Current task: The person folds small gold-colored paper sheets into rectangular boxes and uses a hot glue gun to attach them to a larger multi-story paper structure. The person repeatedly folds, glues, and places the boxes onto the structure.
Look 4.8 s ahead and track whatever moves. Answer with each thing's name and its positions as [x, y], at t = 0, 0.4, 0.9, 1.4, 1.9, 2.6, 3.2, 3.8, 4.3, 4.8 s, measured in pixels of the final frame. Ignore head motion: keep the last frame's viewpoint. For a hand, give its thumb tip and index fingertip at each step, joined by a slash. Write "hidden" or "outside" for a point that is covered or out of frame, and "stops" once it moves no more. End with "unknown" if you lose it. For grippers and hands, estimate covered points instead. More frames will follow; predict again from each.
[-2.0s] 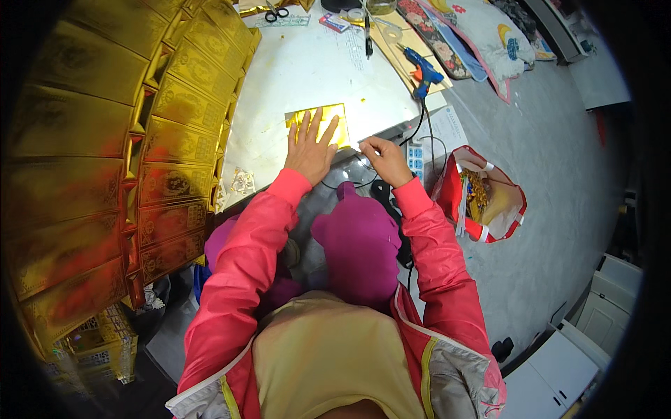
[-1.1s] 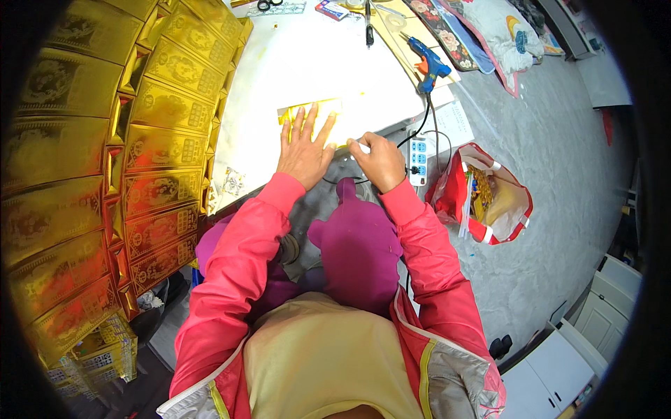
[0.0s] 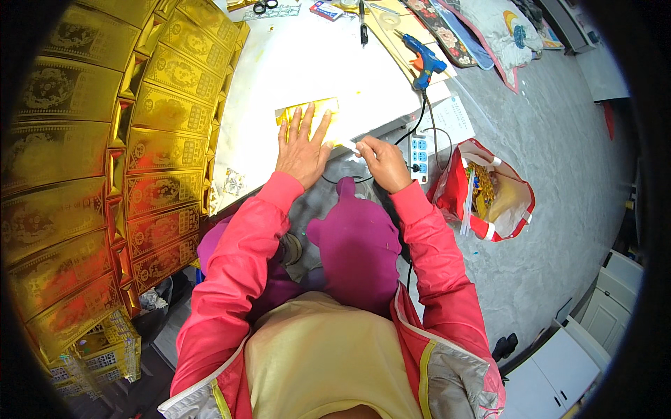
small gold paper sheet: hidden hidden hidden [310, 124] [314, 120] [307, 150] [304, 151] [304, 152] [299, 145] [297, 144]
small white flat blade tool: [351, 149] [349, 148] [347, 152] [352, 149] [351, 121] [342, 158] stops
right hand: [360, 145]/[359, 153] [360, 149]/[361, 158] [354, 158]/[354, 165] [363, 153]/[362, 161] [366, 121]/[363, 131] [346, 161]/[349, 160] stops

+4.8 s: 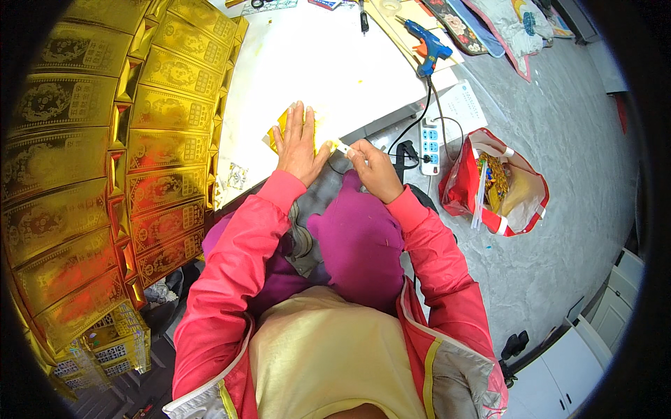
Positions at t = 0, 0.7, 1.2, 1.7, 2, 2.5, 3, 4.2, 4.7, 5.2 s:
small gold paper sheet: [301, 136] [293, 124] [288, 125] [287, 124] [288, 123] [288, 122] [289, 124] [291, 125] [290, 126] [285, 127]
small white flat blade tool: [344, 149] [334, 154] [329, 156] [326, 156] [325, 157] [325, 156] [326, 153] [335, 152] [336, 148] [325, 155]
left hand: [328, 143]/[308, 108] [317, 159]/[318, 118] [310, 148]/[317, 118] [313, 150]/[317, 117] [311, 150]/[316, 117] [310, 148]/[315, 118] [311, 138]/[312, 110] [310, 137]/[313, 109] [307, 138]/[313, 110] [301, 144]/[315, 116]
right hand: [350, 152]/[351, 156] [344, 156]/[345, 160] [331, 159]/[332, 164] [332, 163]/[331, 168] [332, 163]/[331, 168] [332, 162]/[331, 168] [335, 159]/[333, 165] [347, 158]/[345, 164] [345, 149]/[346, 158] [335, 155]/[337, 164]

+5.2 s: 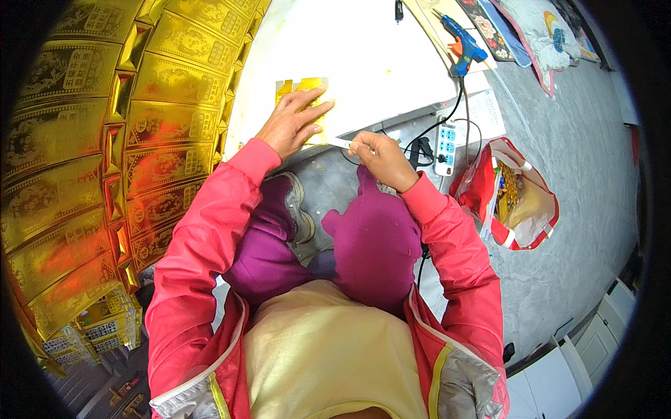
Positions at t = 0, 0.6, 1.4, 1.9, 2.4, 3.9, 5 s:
small gold paper sheet: [302, 109] [303, 109] [304, 106] [307, 113] [308, 111] [331, 93] [330, 109]
small white flat blade tool: [342, 144] [345, 142] [347, 134] [343, 136] [345, 135] [358, 93] [374, 131]
left hand: [317, 129]/[335, 101] [317, 128]/[336, 101] [316, 120]/[330, 101] [309, 132]/[306, 119] [309, 145]/[313, 78] [332, 120]/[337, 64] [343, 134]/[350, 102]
right hand: [353, 145]/[353, 154] [361, 145]/[360, 154] [362, 135]/[366, 138] [361, 143]/[368, 139] [367, 144]/[356, 132] [361, 98]/[360, 93] [380, 134]/[379, 133]

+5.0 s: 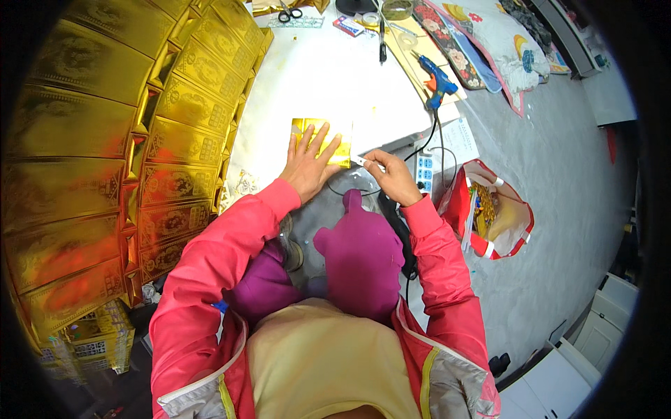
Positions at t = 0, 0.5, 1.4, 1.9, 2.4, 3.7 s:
right hand: [366, 163]/[365, 163] [358, 169]/[360, 176] [347, 164]/[358, 175] [346, 167]/[357, 175] [348, 170]/[355, 174] [361, 164]/[357, 171]

